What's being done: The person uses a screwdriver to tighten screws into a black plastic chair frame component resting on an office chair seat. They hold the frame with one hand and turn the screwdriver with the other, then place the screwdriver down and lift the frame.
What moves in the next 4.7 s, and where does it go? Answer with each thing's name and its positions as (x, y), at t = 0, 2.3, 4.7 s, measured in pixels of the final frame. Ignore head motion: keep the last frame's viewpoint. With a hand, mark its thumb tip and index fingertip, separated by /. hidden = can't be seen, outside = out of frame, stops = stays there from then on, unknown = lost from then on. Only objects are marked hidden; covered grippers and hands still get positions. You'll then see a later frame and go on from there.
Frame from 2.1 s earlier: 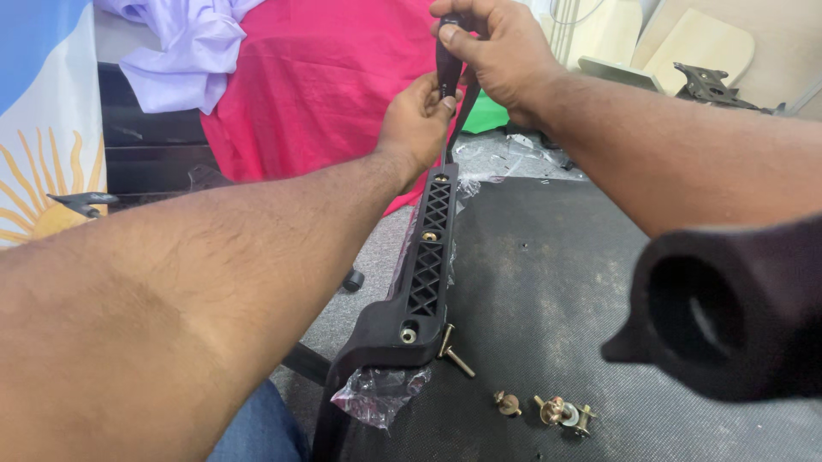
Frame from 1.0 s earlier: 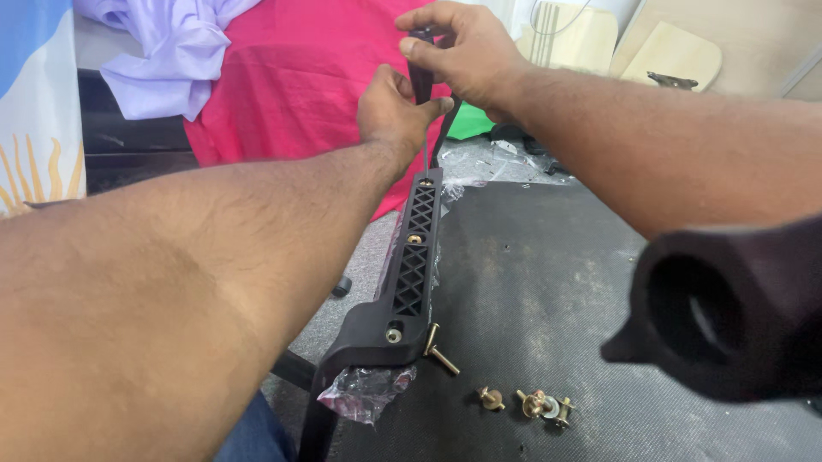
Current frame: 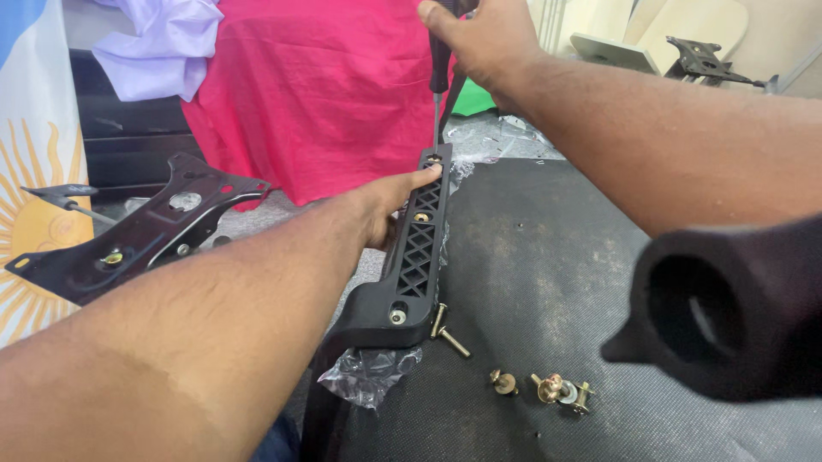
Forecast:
black-handled screwdriver: (439, 71) outside hidden
black chair seat with armrests: (559, 302) (599, 296) (575, 305)
left hand: (437, 175)/(433, 207) (485, 117)/(485, 145) (458, 187)/(459, 199)
right hand: (423, 10)/(437, 15) outside unknown

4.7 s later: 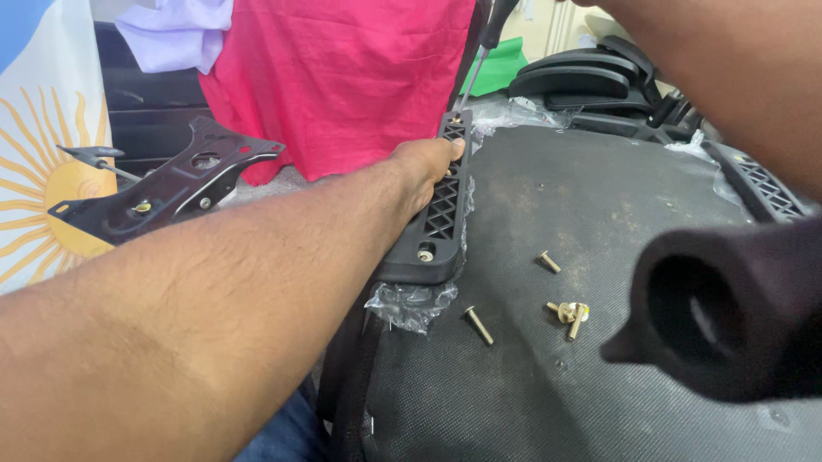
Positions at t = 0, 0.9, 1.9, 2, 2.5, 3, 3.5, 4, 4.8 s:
black chair seat with armrests: (578, 263) (597, 255) (585, 255) (580, 262) (578, 269) (563, 278) (567, 282) (575, 304) (575, 304)
left hand: (462, 143)/(463, 158) (468, 154)/(450, 174) (466, 157)/(444, 177) (469, 157)/(446, 175) (479, 167)/(476, 191) (475, 202)/(476, 220) (475, 200)/(476, 217) (496, 231)/(473, 190) (513, 289)/(518, 267)

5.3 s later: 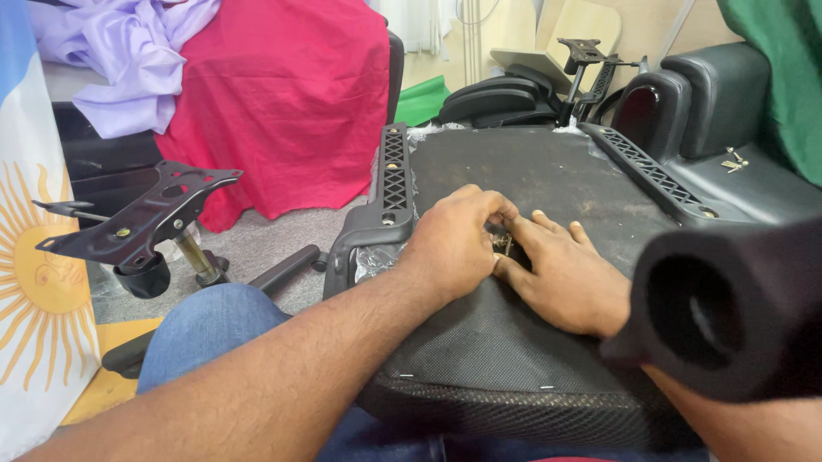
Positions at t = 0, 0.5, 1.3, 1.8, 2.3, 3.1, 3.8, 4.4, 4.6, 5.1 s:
black chair seat with armrests: (514, 237) (514, 237) (498, 240) (503, 235) (502, 238) (530, 210) (528, 162) (492, 129) (481, 164) (511, 167)
bunch of brass bolts and washers: (501, 241) (496, 238) (488, 232) (486, 230) (472, 220) (505, 202) (548, 244) hidden hidden hidden
left hand: (487, 239)/(506, 215) (462, 191)/(471, 169) (395, 236)/(374, 248) (356, 194)/(388, 238) (410, 163)/(414, 173) (429, 150)/(438, 155) (449, 125)/(439, 126) (411, 136)/(397, 138) (400, 169)/(392, 184) (450, 205)/(409, 193)
right hand: (497, 264)/(505, 210) (467, 244)/(468, 193) (460, 239)/(463, 227) (469, 230)/(468, 223) (467, 232)/(466, 226) (506, 204)/(511, 183) (573, 248)/(561, 215) (669, 256)/(685, 277) (725, 311)/(750, 341) (551, 287)/(596, 282)

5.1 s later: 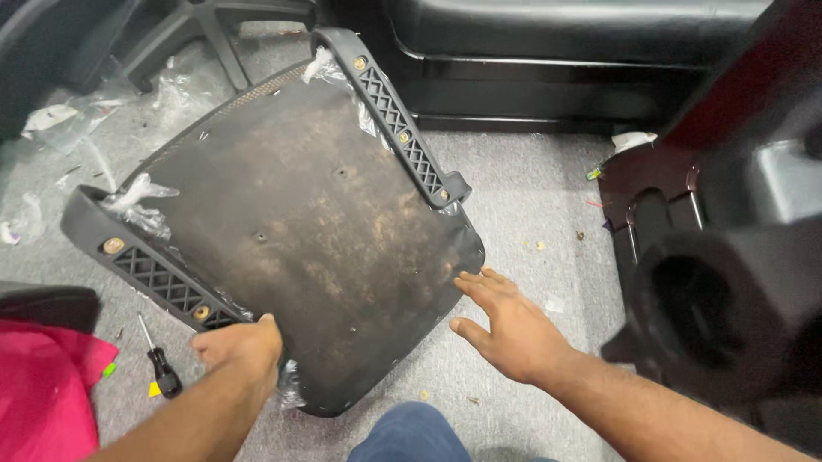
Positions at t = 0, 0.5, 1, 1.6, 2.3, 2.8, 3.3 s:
black chair seat with armrests: (302, 231) (417, 395) stops
short brass bolt: hidden hidden (527, 427) (572, 444) hidden hidden hidden
brass washer: hidden hidden outside outside outside (572, 435) (632, 453)
left hand: (277, 308)/(211, 336) (507, 410)/(475, 351) outside outside (466, 399)/(472, 394) (543, 387)/(537, 384) (579, 394)/(577, 387)
right hand: (465, 331)/(467, 285) (596, 397)/(597, 350) outside/(646, 452) (583, 445)/(565, 421) (536, 428)/(536, 419) (557, 392)/(552, 382) (601, 401)/(593, 393)

